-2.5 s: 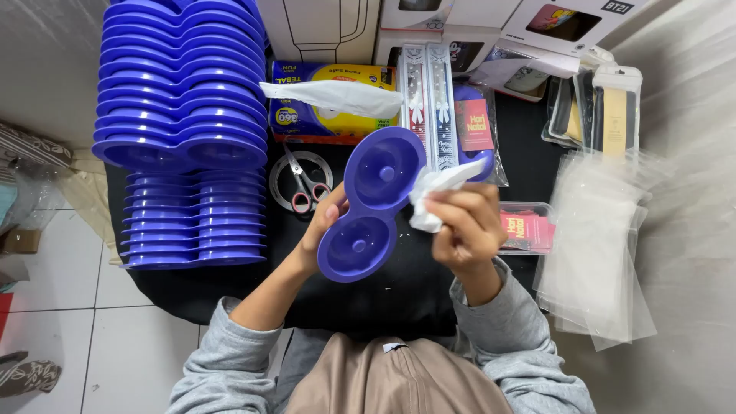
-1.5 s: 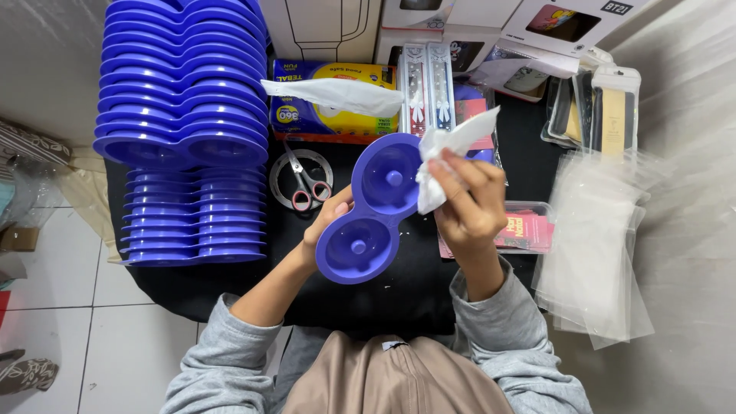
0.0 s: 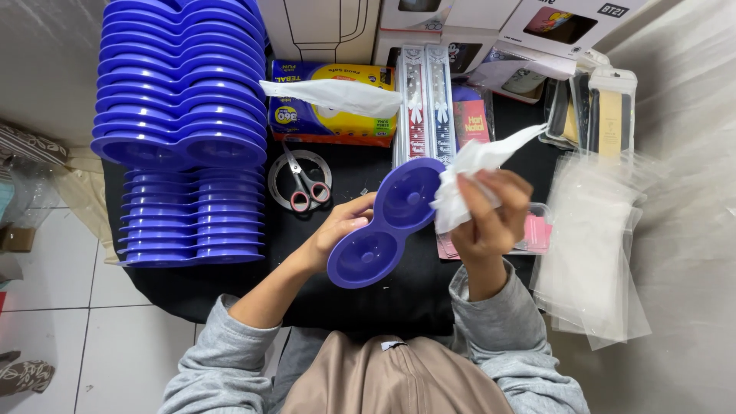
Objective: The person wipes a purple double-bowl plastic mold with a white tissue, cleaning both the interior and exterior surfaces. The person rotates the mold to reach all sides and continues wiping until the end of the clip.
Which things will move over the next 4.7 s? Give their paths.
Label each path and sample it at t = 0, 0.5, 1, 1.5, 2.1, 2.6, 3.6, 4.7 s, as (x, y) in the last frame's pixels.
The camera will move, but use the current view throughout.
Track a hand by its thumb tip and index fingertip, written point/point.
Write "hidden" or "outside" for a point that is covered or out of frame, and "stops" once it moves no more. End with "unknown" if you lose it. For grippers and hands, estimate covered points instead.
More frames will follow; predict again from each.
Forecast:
purple double-bowl plastic mold: (388, 223) (375, 211) (363, 193) (367, 196) (353, 182) (354, 182) (361, 186) (339, 174)
crumpled white tissue: (471, 175) (466, 171) (427, 202) (419, 190) (379, 206) (366, 223) (372, 229) (421, 244)
left hand: (364, 221)/(400, 194) (347, 212)/(380, 193) (335, 198)/(366, 180) (340, 203)/(369, 176) (331, 193)/(354, 171) (336, 201)/(349, 168) (349, 206)/(357, 169) (334, 200)/(341, 169)
right hand: (475, 188)/(460, 179) (462, 189)/(454, 182) (423, 223)/(422, 204) (431, 196)/(409, 190) (393, 201)/(372, 201) (377, 218)/(356, 215) (370, 236)/(363, 215) (401, 252)/(407, 230)

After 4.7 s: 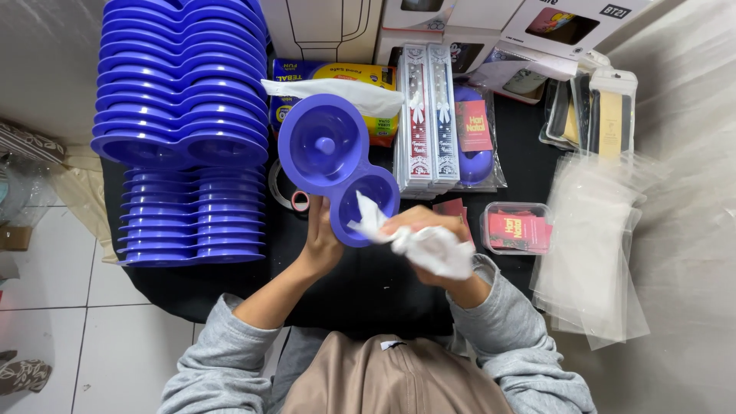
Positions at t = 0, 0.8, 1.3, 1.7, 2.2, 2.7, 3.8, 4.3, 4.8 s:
purple double-bowl plastic mold: (340, 173) (360, 179) (377, 196) (375, 203) (391, 223) (391, 228) (392, 229) (390, 220) (382, 212)
crumpled white tissue: (423, 244) (369, 233) (414, 187) (454, 168) (428, 190) (405, 202) (415, 197) (396, 200) (394, 202)
left hand: (335, 199)/(342, 168) (338, 205)/(352, 171) (351, 201)/(375, 176) (353, 205)/(381, 187) (368, 219)/(399, 199) (374, 222)/(404, 203) (375, 224)/(404, 204) (369, 216)/(397, 195) (362, 219)/(385, 182)
right hand: (403, 252)/(409, 230) (368, 240)/(347, 240) (409, 209)/(397, 204) (458, 182)/(437, 173) (432, 184)/(426, 180) (410, 208)/(390, 202) (421, 199)/(407, 202) (403, 203)/(390, 201) (397, 210)/(397, 203)

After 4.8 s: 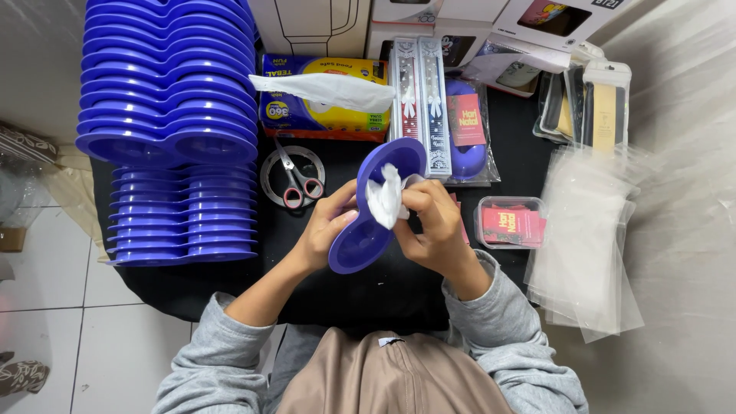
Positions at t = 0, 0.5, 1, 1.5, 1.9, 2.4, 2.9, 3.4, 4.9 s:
purple double-bowl plastic mold: (376, 207) (384, 209) (378, 206) (374, 202) (365, 194) (376, 203) (378, 207) (374, 201) (360, 189)
crumpled white tissue: (388, 197) (419, 171) (403, 195) (354, 216) (437, 162) (387, 181) (399, 157) (406, 194) (356, 208)
left hand: (355, 215)/(378, 177) (364, 217)/(388, 180) (355, 207)/(384, 186) (353, 206)/(380, 175) (342, 196)/(368, 176) (352, 208)/(382, 181) (359, 213)/(382, 174) (352, 202)/(382, 177) (332, 194)/(358, 175)
right hand: (392, 205)/(390, 198) (420, 184)/(424, 177) (424, 197)/(408, 203) (360, 219)/(359, 209) (444, 170)/(444, 174) (403, 180)/(395, 190) (405, 171)/(409, 155) (401, 211)/(407, 202) (373, 207)/(363, 215)

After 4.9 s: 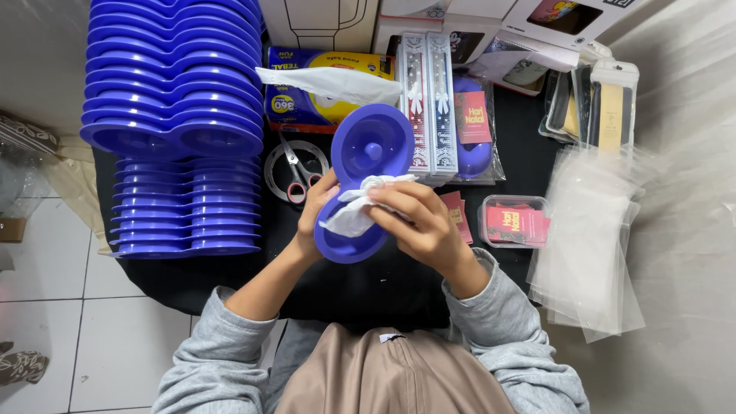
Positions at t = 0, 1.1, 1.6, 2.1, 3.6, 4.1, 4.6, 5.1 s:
purple double-bowl plastic mold: (365, 185) (320, 157) (336, 169) (337, 160) (357, 165) (358, 173) (386, 188) (364, 175)
crumpled white tissue: (361, 205) (369, 226) (369, 181) (402, 213) (389, 251) (375, 193) (358, 250) (424, 190)
left hand: (336, 190)/(363, 171) (315, 178)/(335, 150) (326, 194)/(323, 153) (325, 189)/(320, 148) (335, 185)/(342, 149) (341, 197)/(338, 149) (362, 212)/(375, 172) (341, 199)/(348, 158)
right hand: (379, 204)/(368, 212) (391, 219)/(381, 232) (371, 200)/(369, 186) (395, 231)/(399, 224) (413, 270)/(408, 253) (375, 199)/(363, 195) (363, 252)/(363, 268) (428, 212)/(461, 209)

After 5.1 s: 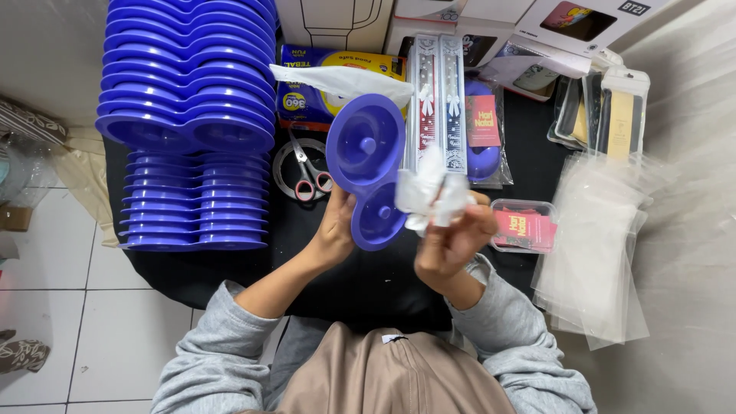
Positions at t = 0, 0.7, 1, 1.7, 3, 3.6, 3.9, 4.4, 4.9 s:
purple double-bowl plastic mold: (373, 176) (355, 168) (375, 176) (383, 178) (388, 215) (443, 194) (373, 201) (338, 183) (335, 173)
crumpled white tissue: (432, 192) (370, 232) (453, 172) (370, 215) (481, 176) (533, 227) (434, 251) (431, 210) (376, 217)
left hand: (349, 199)/(357, 158) (333, 189)/(335, 151) (354, 198)/(365, 156) (364, 197)/(379, 159) (359, 204)/(395, 197) (341, 161)/(396, 185) (313, 208)/(393, 169) (289, 177)/(384, 156) (288, 176)/(360, 143)
right hand: (436, 214)/(470, 213) (372, 235)/(361, 229) (456, 189)/(463, 172) (389, 244)/(356, 231) (499, 176)/(487, 158) (525, 219)/(542, 224) (420, 260)/(431, 252) (427, 200)/(433, 196) (356, 232)/(357, 197)

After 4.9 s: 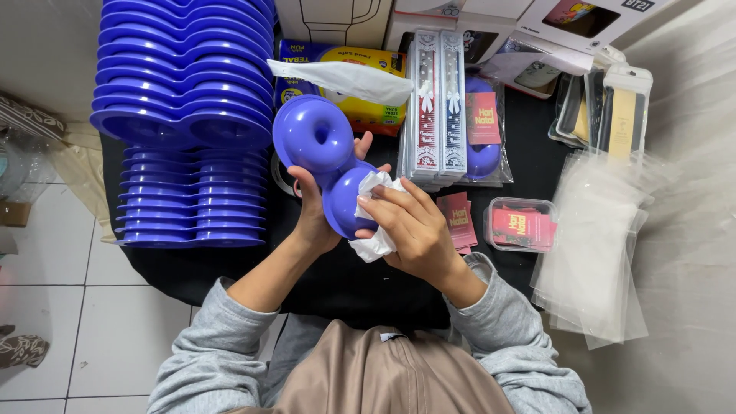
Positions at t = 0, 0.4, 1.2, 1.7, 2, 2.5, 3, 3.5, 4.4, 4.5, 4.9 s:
purple double-bowl plastic mold: (335, 169) (354, 157) (350, 159) (337, 153) (371, 169) (336, 149) (338, 151) (343, 153) (325, 151) (321, 150) (318, 147)
crumpled white tissue: (376, 214) (374, 221) (414, 193) (384, 234) (392, 204) (381, 225) (369, 210) (361, 218) (372, 213) (369, 216) (384, 250)
left hand: (287, 172)/(360, 139) (295, 163)/(378, 141) (305, 160)/(379, 147) (297, 157)/(369, 146) (342, 180)/(395, 178) (300, 155)/(369, 146) (294, 150)/(373, 144) (307, 166)/(379, 154) (295, 178)/(350, 138) (290, 180)/(349, 138) (284, 165)/(344, 132)
right hand: (355, 230)/(357, 194) (358, 217)/(358, 183) (419, 207)/(420, 177) (372, 237)/(366, 219) (389, 200)/(381, 183) (358, 250)/(344, 227) (370, 230)/(361, 198) (358, 247)/(336, 226) (361, 217)/(364, 194) (360, 217)/(353, 200) (416, 281)/(418, 244)

